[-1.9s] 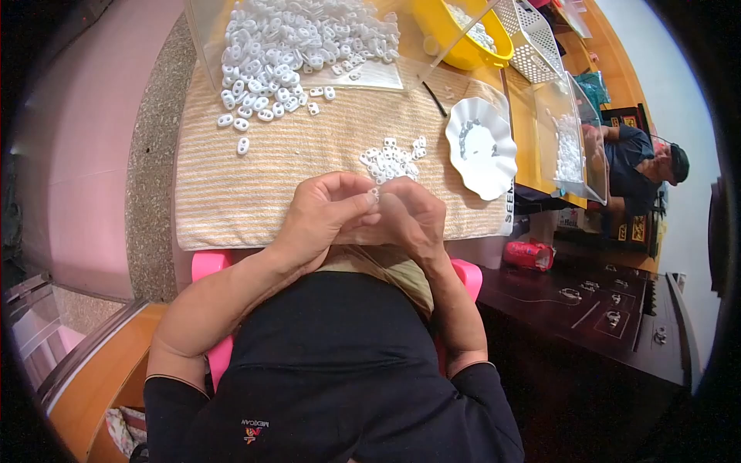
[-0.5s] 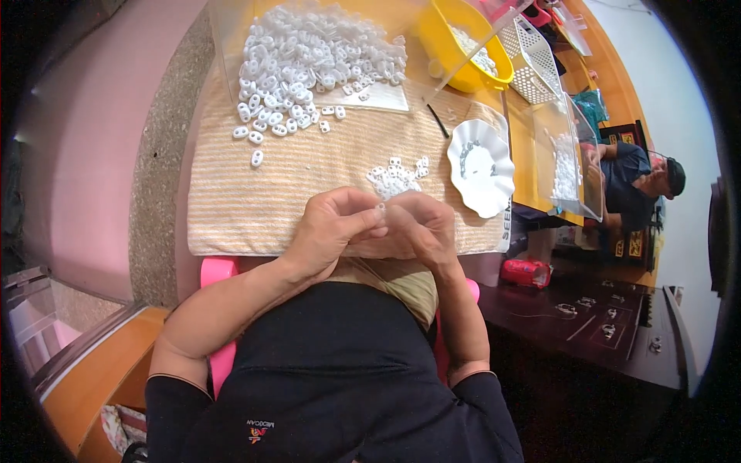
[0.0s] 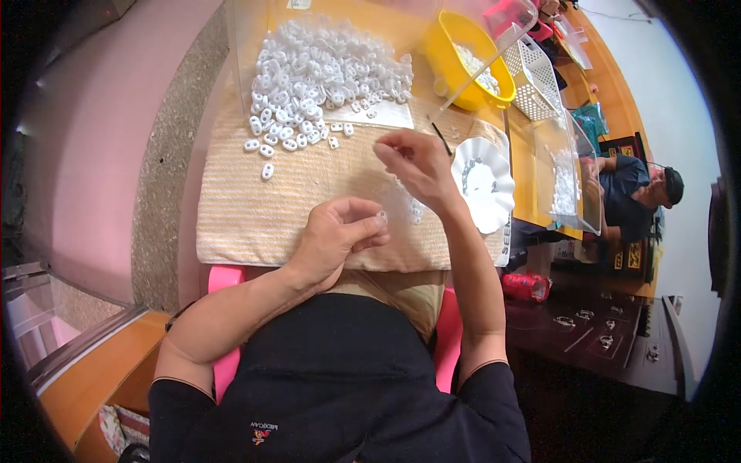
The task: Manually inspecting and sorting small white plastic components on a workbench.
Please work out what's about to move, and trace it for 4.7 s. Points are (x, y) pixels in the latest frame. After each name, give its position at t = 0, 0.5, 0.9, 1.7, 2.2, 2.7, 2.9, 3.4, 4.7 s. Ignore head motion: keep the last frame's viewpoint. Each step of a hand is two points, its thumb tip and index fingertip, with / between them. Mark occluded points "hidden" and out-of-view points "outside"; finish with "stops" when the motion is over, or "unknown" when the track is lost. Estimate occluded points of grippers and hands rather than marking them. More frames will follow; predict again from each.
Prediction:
white oval two-hole plastic shell: hidden (366, 134) (373, 143) (392, 155) (405, 163) (414, 173) (413, 172) (409, 184) (393, 211)
right hand: (381, 152)/(382, 150) (356, 134)/(358, 130) (361, 145)/(364, 142) (377, 158)/(373, 144) (405, 167)/(402, 156) (415, 180)/(412, 161) (414, 179)/(411, 161) (411, 190)/(408, 174) (395, 223)/(390, 202)

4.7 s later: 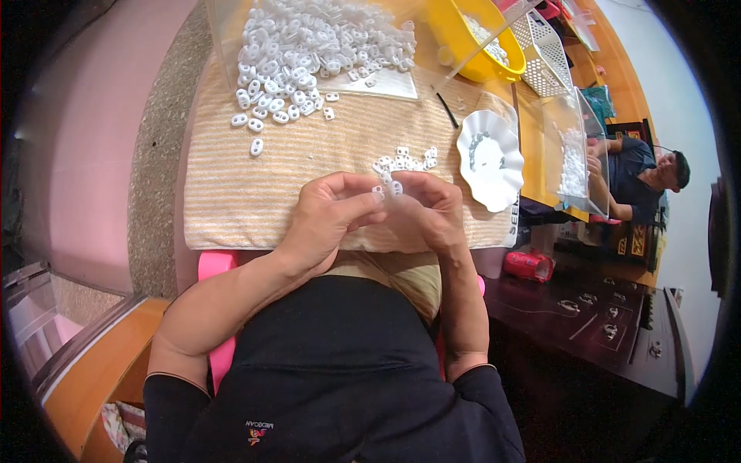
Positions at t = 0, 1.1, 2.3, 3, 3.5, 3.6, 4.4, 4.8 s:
small white plastic insert: (377, 191) (380, 194) (387, 197) (391, 202) hidden hidden hidden hidden
white oval two-hole plastic shell: (395, 188) (392, 193) (391, 195) (394, 201) stops
left hand: (377, 194)/(378, 186) (378, 199)/(380, 191) (380, 194)/(385, 193) (381, 199)/(385, 198) (389, 202)/(384, 204) (388, 204)/(383, 206) (389, 209)/(385, 214) (382, 194)/(383, 204)
right hand: (397, 200)/(392, 178) (394, 205)/(389, 184) (391, 204)/(386, 185) (390, 210)/(385, 189) (393, 215)/(390, 192) (393, 217)/(390, 193) (389, 224)/(389, 200) (389, 220)/(388, 192)

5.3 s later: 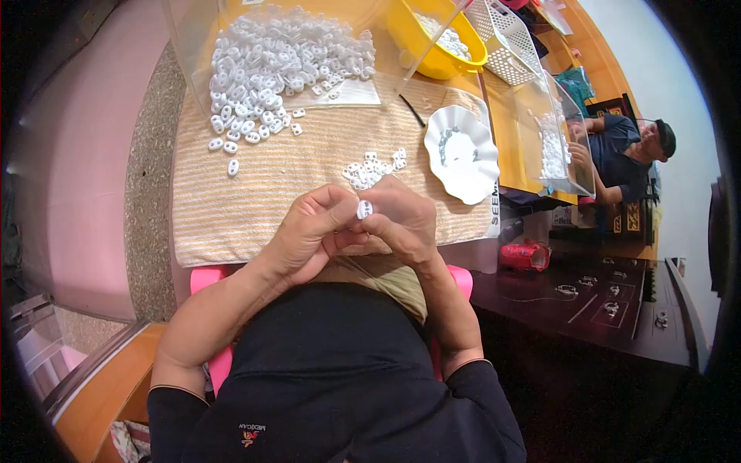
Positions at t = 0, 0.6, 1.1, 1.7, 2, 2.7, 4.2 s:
white oval two-hole plastic shell: (365, 210) (362, 207) (487, 126) hidden hidden hidden hidden
left hand: (348, 199)/(355, 207) (347, 195)/(354, 202) (347, 194)/(350, 198) (348, 197)/(352, 200) (347, 194)/(350, 198) (346, 194)/(346, 196) (345, 193)/(345, 194)
right hand: (360, 222)/(359, 198) (362, 218)/(359, 197) (480, 134)/(486, 117) (465, 68)/(468, 65) (406, 138)/(405, 128) (378, 161)/(375, 155) (366, 180)/(362, 174)

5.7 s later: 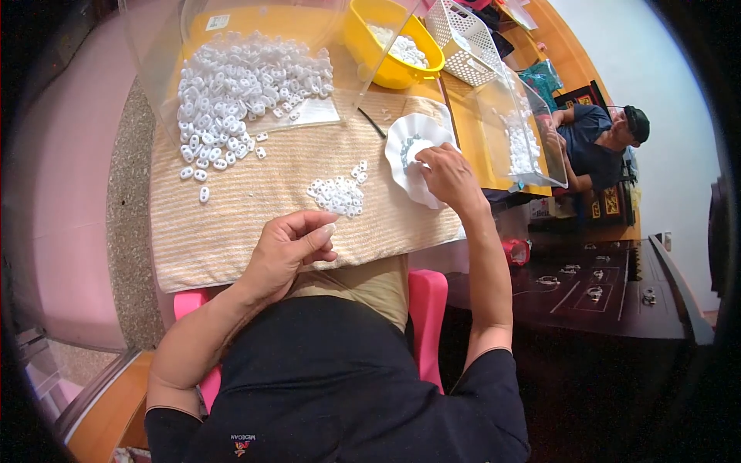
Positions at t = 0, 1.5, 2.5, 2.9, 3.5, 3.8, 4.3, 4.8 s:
right hand: (425, 167)/(422, 160) (362, 216)/(361, 213) (342, 227)/(338, 221) (343, 226)/(339, 223) (341, 230)/(339, 228) (341, 230)/(340, 228) (336, 230)/(335, 228) (344, 228)/(340, 228)

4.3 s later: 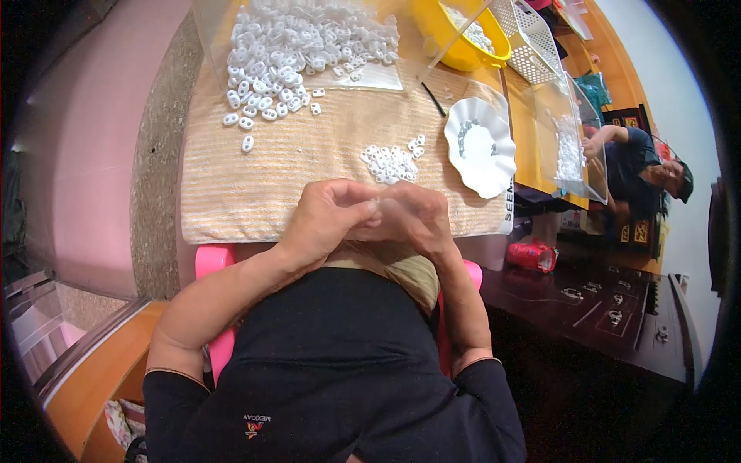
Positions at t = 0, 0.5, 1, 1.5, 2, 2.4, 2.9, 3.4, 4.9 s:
small white plastic insert: (377, 203) (384, 201) (381, 191) (404, 219) (395, 205) (374, 181) (361, 173) stops
white oval two-hole plastic shell: (248, 144) (248, 144) (248, 144) (248, 144) (254, 146) (344, 122) (384, 151) (380, 169) (377, 174)
left hand: (375, 206)/(380, 197) (379, 203)/(385, 195) (375, 193)/(379, 184) (393, 230)/(405, 213) (385, 214)/(394, 199) (365, 188)/(372, 175) (356, 175)/(363, 167) stops
right hand: (387, 202)/(386, 200) (395, 200)/(391, 200) (414, 179)/(411, 178) (288, 143)/(284, 135) (276, 151)/(266, 143) (348, 128)/(345, 117) (390, 158)/(385, 142) (388, 176)/(382, 159) (380, 181)/(372, 163)

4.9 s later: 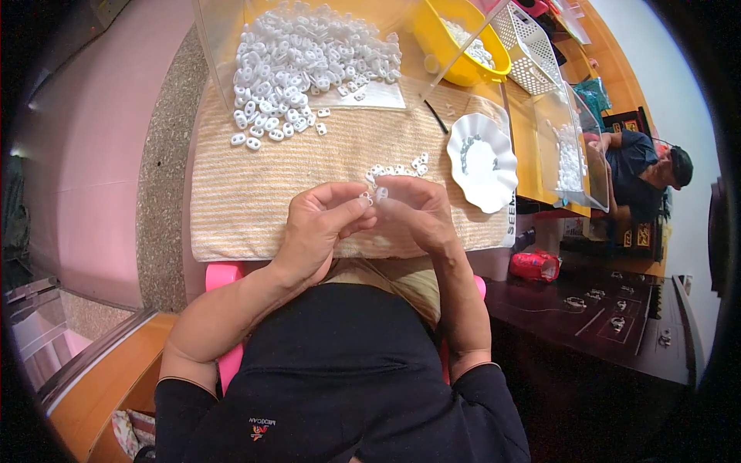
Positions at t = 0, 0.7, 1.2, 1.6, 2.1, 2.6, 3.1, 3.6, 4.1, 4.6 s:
small white plastic insert: (366, 198) (369, 200) (371, 199) (369, 201) (370, 202) (371, 203) (372, 203) (372, 204) (378, 204) (380, 210)
white oval two-hole plastic shell: (381, 193) (382, 193) (384, 195) (386, 194) (384, 197) (383, 198) (380, 202) (379, 203) (385, 203) (386, 211)
left hand: (363, 199)/(368, 193) (364, 203)/(368, 194) (366, 203)/(370, 195) (366, 206)/(370, 197) (367, 205)/(371, 199) (369, 207)/(373, 201) (369, 206)/(374, 199) (370, 208)/(370, 202) (372, 208)/(374, 199) (378, 215)/(372, 210)
right hand: (384, 200)/(376, 183) (387, 201)/(378, 182) (392, 203)/(380, 188) (392, 200)/(382, 183) (389, 203)/(379, 187) (388, 204)/(377, 189) (386, 205)/(374, 190) (385, 208)/(374, 192) (389, 206)/(377, 190) (390, 218)/(378, 200)

